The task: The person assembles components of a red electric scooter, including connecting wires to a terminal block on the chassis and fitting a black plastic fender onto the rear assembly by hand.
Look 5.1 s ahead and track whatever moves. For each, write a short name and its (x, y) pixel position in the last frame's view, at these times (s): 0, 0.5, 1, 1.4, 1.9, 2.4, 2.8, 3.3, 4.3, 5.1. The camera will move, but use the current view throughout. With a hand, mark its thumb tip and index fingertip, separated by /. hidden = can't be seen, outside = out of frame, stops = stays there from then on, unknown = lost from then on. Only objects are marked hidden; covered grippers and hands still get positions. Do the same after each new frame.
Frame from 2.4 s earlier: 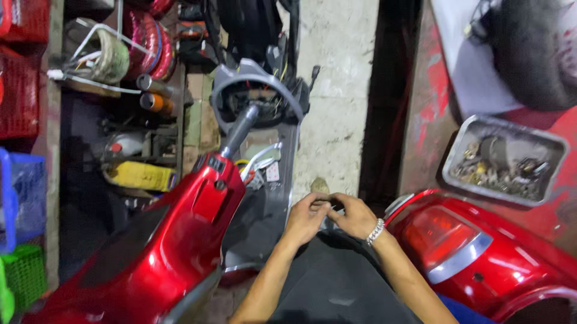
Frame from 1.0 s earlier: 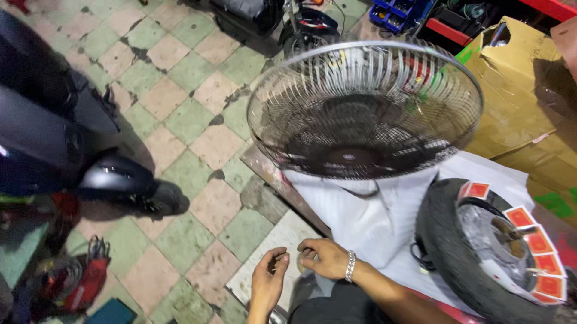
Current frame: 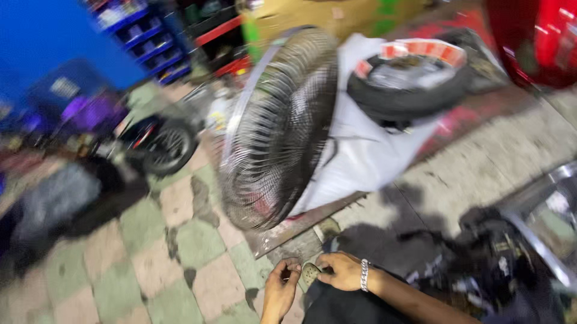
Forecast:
black plastic fender: (464, 293) (464, 293) (464, 293) (464, 293) (467, 315) (445, 323) outside outside outside outside
left hand: (298, 268)/(297, 264) (417, 226)/(412, 220) (505, 205)/(500, 201) (539, 205)/(532, 203) (557, 268)/(538, 270) (556, 292)/(541, 286) outside outside outside (476, 298)/(477, 298)
right hand: (319, 277)/(318, 265) (402, 243)/(401, 234) (469, 220)/(467, 219) (497, 221)/(497, 222) outside outside outside outside outside outside

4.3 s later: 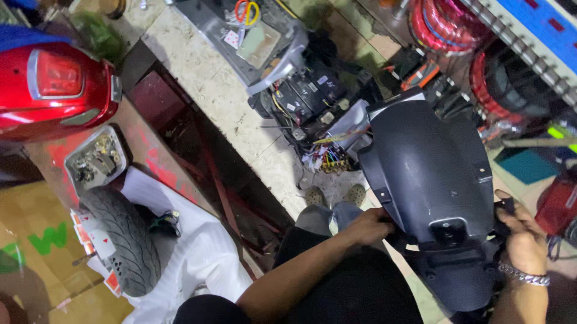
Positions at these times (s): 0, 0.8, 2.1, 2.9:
black plastic fender: (437, 193) (333, 147) (324, 200) (320, 132)
left hand: (392, 230)/(397, 220) (305, 195)/(307, 185) (325, 246)/(331, 238) (273, 158)/(277, 158)
right hand: (502, 212)/(499, 197) (370, 142)/(364, 127) (353, 192)/(348, 174) (353, 121)/(354, 115)

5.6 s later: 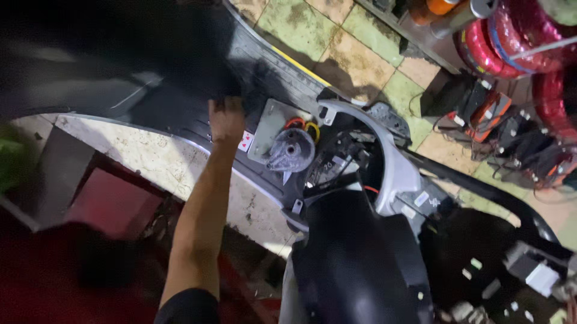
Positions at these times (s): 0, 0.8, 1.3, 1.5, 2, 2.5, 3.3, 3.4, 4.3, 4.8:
black plastic fender: (361, 268) outside outside outside outside outside outside outside outside outside
left hand: (240, 110)/(234, 95) outside outside outside unknown
right hand: (478, 316)/(462, 299) outside outside outside outside outside outside outside outside outside

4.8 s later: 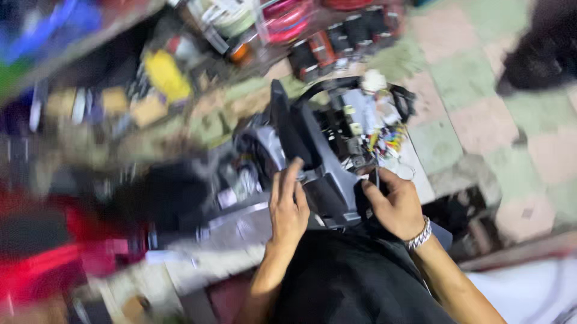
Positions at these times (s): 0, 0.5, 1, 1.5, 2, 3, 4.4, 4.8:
black plastic fender: (323, 171) (379, 279) outside outside (298, 295) outside outside outside
dark metal bracket: (309, 176) hidden hidden hidden hidden outside outside outside
left hand: (300, 182)/(297, 162) (366, 252)/(384, 249) (364, 290)/(374, 292) outside (338, 302)/(330, 288) outside outside outside
right hand: (368, 181)/(364, 172) (386, 306)/(396, 298) outside outside outside outside outside outside

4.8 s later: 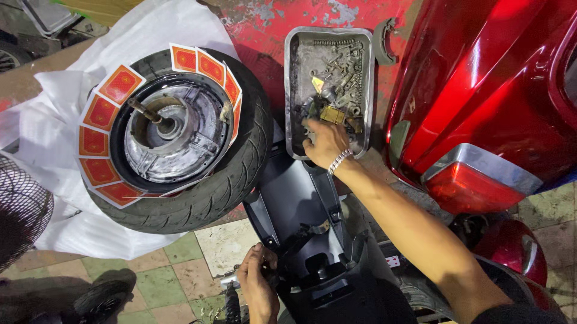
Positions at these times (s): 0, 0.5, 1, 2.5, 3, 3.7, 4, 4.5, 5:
black plastic fender: (305, 229) (306, 231) (298, 244) (295, 241) (294, 240) (308, 240) (311, 233) (310, 234) (320, 227)
dark metal bracket: (299, 238) (301, 237) (272, 262) (263, 244) (260, 239) (271, 261) (277, 252) (278, 258) (282, 252)
small black round part: (316, 108) (338, 104) stops
small metal bolt: hidden hidden hidden (258, 247) (269, 241) (284, 242) (283, 240) (288, 241) hidden
left hand: (257, 246)/(270, 261) (256, 244)/(267, 257) (247, 299)/(244, 281) (261, 230)/(261, 226) (259, 233)/(258, 230) (261, 249)/(268, 241) (273, 232)/(277, 245) (276, 236)/(279, 251) (280, 251)/(285, 240)
right hand: (310, 140)/(308, 113) (343, 76)/(345, 64) (343, 101)/(346, 98) (260, 247)/(259, 240) (273, 245)/(271, 238) (286, 245)/(285, 239) (286, 242)/(287, 237) (292, 242)/(291, 237) (314, 251)/(313, 237)

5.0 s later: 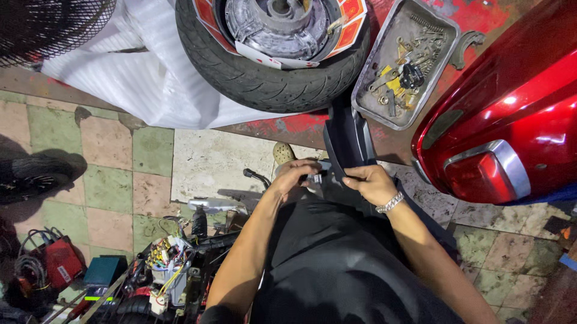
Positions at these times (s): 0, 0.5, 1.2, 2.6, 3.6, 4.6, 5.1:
black plastic fender: (356, 167) (351, 168) (352, 168) (345, 170) (343, 175) (346, 183) (349, 189)
dark metal bracket: (315, 174) (324, 173) (323, 175) (323, 185) (321, 186) (331, 197) (340, 220)
left hand: (316, 171)/(320, 166) (327, 178)/(332, 173) (327, 177)/(331, 174) (328, 183)/(331, 180) (330, 182)/(331, 179) (341, 192)/(340, 194) (352, 229)/(352, 220)
right hand: (344, 183)/(343, 173) (351, 185)/(347, 176) (352, 182)/(347, 177) (345, 184)/(345, 181) (348, 184)/(344, 176) (361, 194)/(353, 188) (363, 212)/(358, 214)

